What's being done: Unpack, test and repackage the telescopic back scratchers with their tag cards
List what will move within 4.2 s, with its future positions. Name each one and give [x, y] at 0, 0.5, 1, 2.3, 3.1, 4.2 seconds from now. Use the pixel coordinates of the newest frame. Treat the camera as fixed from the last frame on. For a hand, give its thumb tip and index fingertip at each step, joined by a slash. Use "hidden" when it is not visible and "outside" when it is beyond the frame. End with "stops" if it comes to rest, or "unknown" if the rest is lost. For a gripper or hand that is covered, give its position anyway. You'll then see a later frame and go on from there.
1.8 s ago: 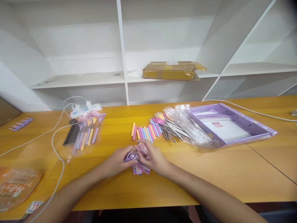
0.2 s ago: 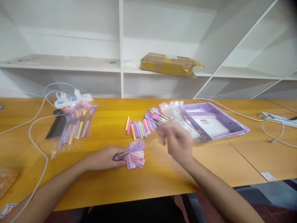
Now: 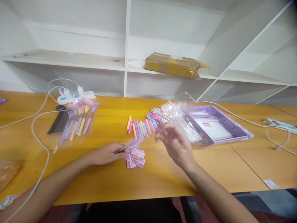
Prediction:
purple back scratcher: [122, 149] [125, 150] [128, 141] [232, 149] [168, 123] hidden
purple back scratcher: [90, 118] [90, 118] [90, 118] [90, 118] [87, 121] [122, 161]
purple handle grip: hidden hidden hidden [110, 123] [127, 133] [127, 133]
clear plastic sleeve: [155, 133] [152, 134] hidden [187, 122] hidden hidden
clear plastic sleeve: hidden hidden hidden [91, 118] [88, 121] [115, 163]
left hand: [130, 155]/[120, 159] [132, 152]/[127, 160] [127, 144]/[129, 146] [114, 128]/[111, 122] [94, 122]/[90, 118] [135, 158]/[139, 143]
right hand: [174, 134]/[168, 132] [152, 150]/[147, 130] unknown

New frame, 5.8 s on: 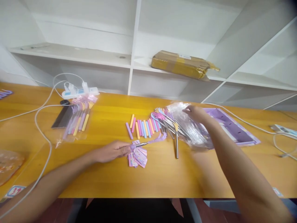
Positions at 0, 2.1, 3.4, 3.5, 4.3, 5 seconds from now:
purple back scratcher: [142, 144] [190, 117] hidden hidden hidden hidden
yellow back scratcher: [87, 117] [87, 117] [125, 147] [116, 154] [124, 152] [131, 150]
clear plastic sleeve: hidden [88, 115] [134, 144] [127, 152] [133, 150] [140, 148]
pink tag card: hidden hidden [158, 135] [148, 148] [150, 141] hidden
left hand: [133, 148]/[130, 158] [117, 128]/[117, 118] [129, 152]/[136, 147] [134, 155]/[138, 143] unknown

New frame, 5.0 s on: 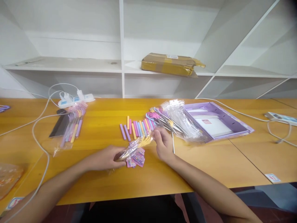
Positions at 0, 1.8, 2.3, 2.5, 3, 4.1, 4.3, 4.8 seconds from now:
yellow back scratcher: [128, 152] [140, 165] [151, 166] [142, 160] [149, 166] [229, 140] [184, 116] [168, 121]
yellow handle grip: hidden [125, 159] [129, 158] [130, 159] [132, 160] [117, 135] [122, 133] [122, 133]
clear plastic sleeve: [134, 149] [184, 120] hidden hidden hidden hidden hidden hidden
left hand: [125, 163]/[125, 162] [124, 151]/[121, 158] [127, 151]/[125, 157] [125, 153]/[124, 157] [128, 153]/[125, 160] [117, 136]/[112, 125] [113, 135]/[112, 125] [86, 124]/[79, 118]
right hand: [149, 134]/[147, 140] [128, 160]/[140, 171] [139, 159]/[147, 170] [129, 154]/[137, 167] [137, 158]/[145, 171] [214, 136]/[217, 149] [181, 119]/[189, 121] [167, 120]/[169, 122]

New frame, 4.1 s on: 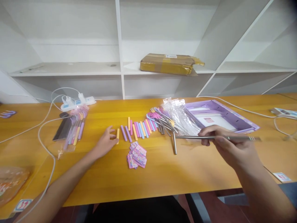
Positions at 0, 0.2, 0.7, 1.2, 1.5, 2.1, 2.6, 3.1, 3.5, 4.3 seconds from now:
yellow back scratcher: [230, 139] [184, 115] [169, 120] [168, 120] [168, 120] hidden hidden hidden hidden hidden
purple back scratcher: hidden hidden hidden [86, 123] [83, 123] [109, 133] [114, 165] [111, 163] [108, 158] [112, 163]
purple handle grip: hidden hidden hidden hidden hidden [102, 144] [101, 179] [96, 176] [93, 170] [95, 175]
clear plastic sleeve: hidden hidden hidden [85, 123] [84, 121] [111, 128] [113, 167] [112, 163] [110, 158] [117, 160]
pink tag card: hidden hidden hidden hidden hidden [123, 107] [139, 145] [138, 146] [136, 144] [136, 144]
left hand: [118, 137]/[113, 126] [114, 136]/[113, 126] [88, 126]/[81, 120] [86, 125]/[81, 119] [87, 126]/[82, 123] [105, 133]/[102, 137] [130, 164]/[134, 148] [127, 161]/[133, 147] [124, 155]/[128, 143] [128, 161]/[133, 146]
right hand: [215, 134]/[219, 148] [182, 118]/[190, 120] [168, 119]/[170, 121] [170, 118]/[171, 120] [170, 117]/[171, 121] [162, 123]/[160, 116] [135, 150]/[135, 139] [143, 143]/[140, 144] [149, 134]/[150, 137] [137, 150]/[141, 143]

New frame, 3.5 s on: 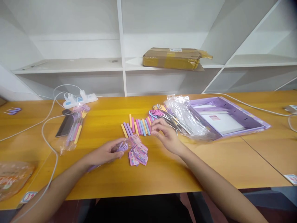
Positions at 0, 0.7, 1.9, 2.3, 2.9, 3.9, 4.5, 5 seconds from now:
purple back scratcher: [109, 155] [112, 161] [111, 158] [130, 151] [130, 149] [134, 156] [140, 156] [133, 150]
purple handle grip: [94, 167] [96, 172] [95, 170] [121, 154] [121, 152] [125, 154] [128, 154] [124, 150]
clear plastic sleeve: [110, 155] [117, 158] [118, 154] [153, 135] [254, 66] [186, 118] [186, 118] hidden
left hand: [125, 153]/[129, 141] [129, 159]/[134, 144] [128, 155]/[130, 150] [129, 159]/[127, 162] [129, 156]/[125, 161] [121, 147]/[120, 152] [123, 147]/[125, 151] [120, 141]/[118, 149]
right hand: [150, 132]/[151, 135] [138, 148]/[142, 141] [137, 150]/[136, 136] [163, 129]/[160, 130] [250, 69]/[245, 73] [126, 149]/[136, 161] unknown

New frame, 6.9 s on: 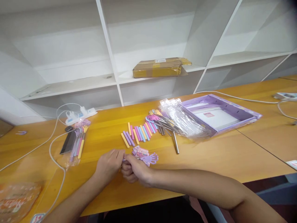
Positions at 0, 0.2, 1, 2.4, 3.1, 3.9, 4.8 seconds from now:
purple back scratcher: [132, 160] [132, 160] [182, 169] [166, 124] hidden hidden hidden
yellow back scratcher: [83, 141] [83, 141] [83, 141] [84, 134] [115, 180] [113, 179] [113, 174]
purple handle grip: hidden hidden [108, 139] [120, 137] stops
clear plastic sleeve: hidden hidden [83, 140] [84, 134] [114, 180] [112, 179] [114, 171]
left hand: [120, 152]/[120, 160] [121, 154]/[120, 160] [109, 141]/[110, 144] [86, 135]/[83, 129] [132, 169]/[136, 154] [130, 163]/[135, 149] [129, 160]/[131, 151]
right hand: [123, 154]/[131, 165] [122, 155]/[131, 165] [163, 160]/[176, 174] [164, 121]/[167, 124] [136, 157]/[130, 146] [140, 150]/[139, 151] [136, 157]/[136, 151]

